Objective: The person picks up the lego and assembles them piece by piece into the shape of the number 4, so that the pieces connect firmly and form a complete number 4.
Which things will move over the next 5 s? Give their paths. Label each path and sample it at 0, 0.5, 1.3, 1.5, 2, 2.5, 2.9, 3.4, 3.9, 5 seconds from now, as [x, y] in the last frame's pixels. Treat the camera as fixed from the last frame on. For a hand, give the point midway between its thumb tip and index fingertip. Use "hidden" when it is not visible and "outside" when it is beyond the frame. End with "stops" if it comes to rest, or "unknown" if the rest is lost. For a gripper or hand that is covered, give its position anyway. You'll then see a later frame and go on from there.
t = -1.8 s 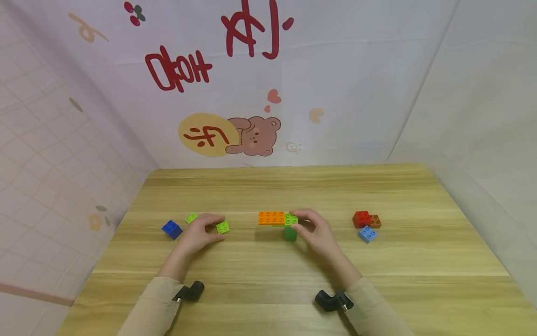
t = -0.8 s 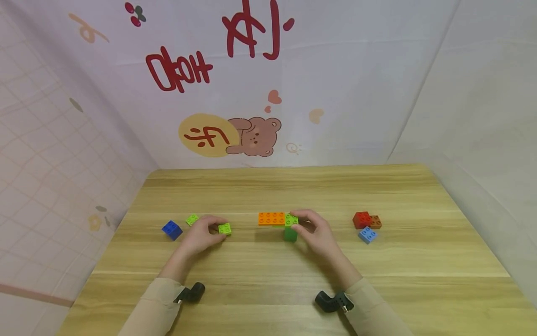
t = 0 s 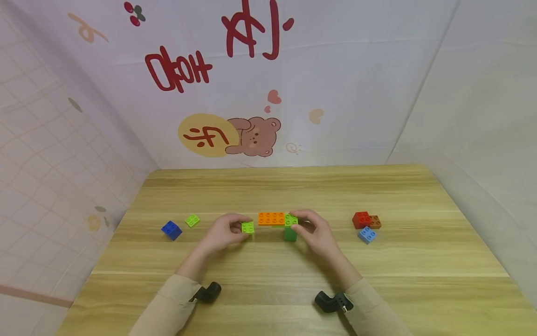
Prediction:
left hand: [250, 230] [259, 227] [267, 223] [267, 222] [267, 221] [267, 221] [267, 222] [267, 221] [258, 220] [204, 219]

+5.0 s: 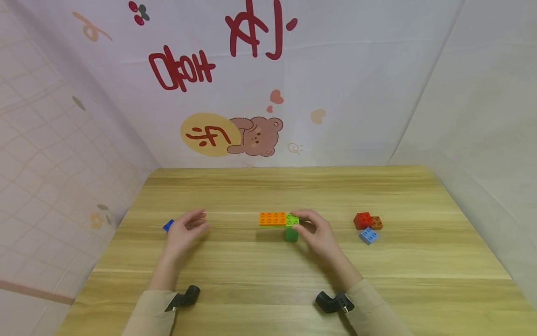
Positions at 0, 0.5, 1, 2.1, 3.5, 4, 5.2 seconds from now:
lime green square lego plate: [194, 220] [194, 220] [194, 220] [202, 224] [204, 225] [227, 211] [291, 217]
left hand: [206, 218] [192, 219] [193, 221] [202, 225] [204, 227] [228, 213] [293, 218]

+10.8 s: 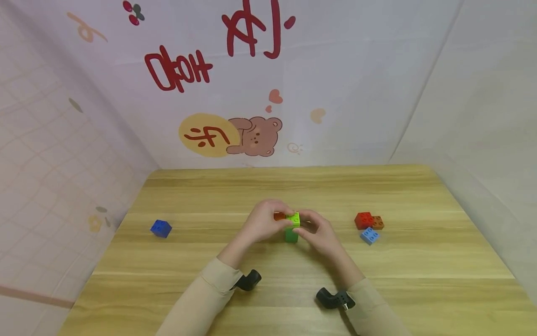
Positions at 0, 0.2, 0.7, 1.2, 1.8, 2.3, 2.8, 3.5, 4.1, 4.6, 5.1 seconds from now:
left hand: [295, 220] [295, 221] [294, 222] [295, 222] [285, 220] [269, 219] stops
right hand: [294, 224] [295, 224] [295, 225] [295, 225] [294, 225] [294, 224] [294, 225] [304, 223] [344, 220] [361, 217] [367, 217]

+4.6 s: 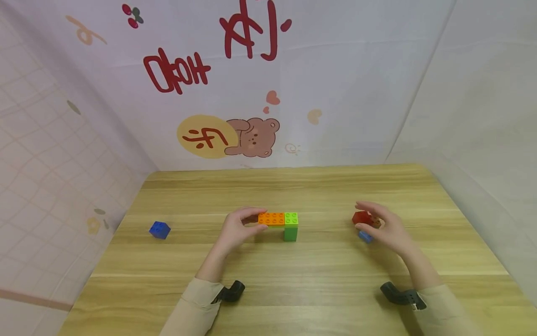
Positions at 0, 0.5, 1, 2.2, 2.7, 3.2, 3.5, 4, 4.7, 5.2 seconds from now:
red lego brick: [362, 218] [362, 218] [361, 219] [344, 214] [330, 214] [313, 212] [304, 210] [295, 212] stops
right hand: [359, 216] [365, 216] [363, 218] [347, 214] [331, 213] [313, 212] [303, 211] [293, 212] stops

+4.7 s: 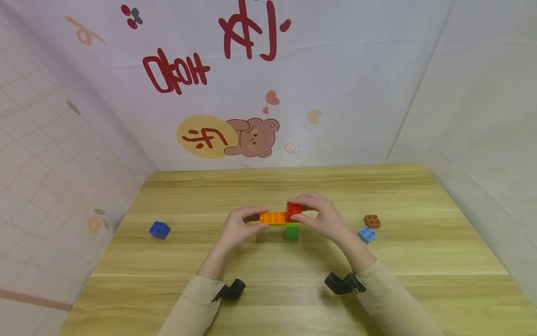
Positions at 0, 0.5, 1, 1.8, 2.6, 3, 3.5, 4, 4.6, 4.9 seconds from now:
left hand: [268, 219] [269, 219] [269, 219] [268, 219] [217, 215] [171, 216] [151, 220] [151, 225] [155, 229] [156, 229]

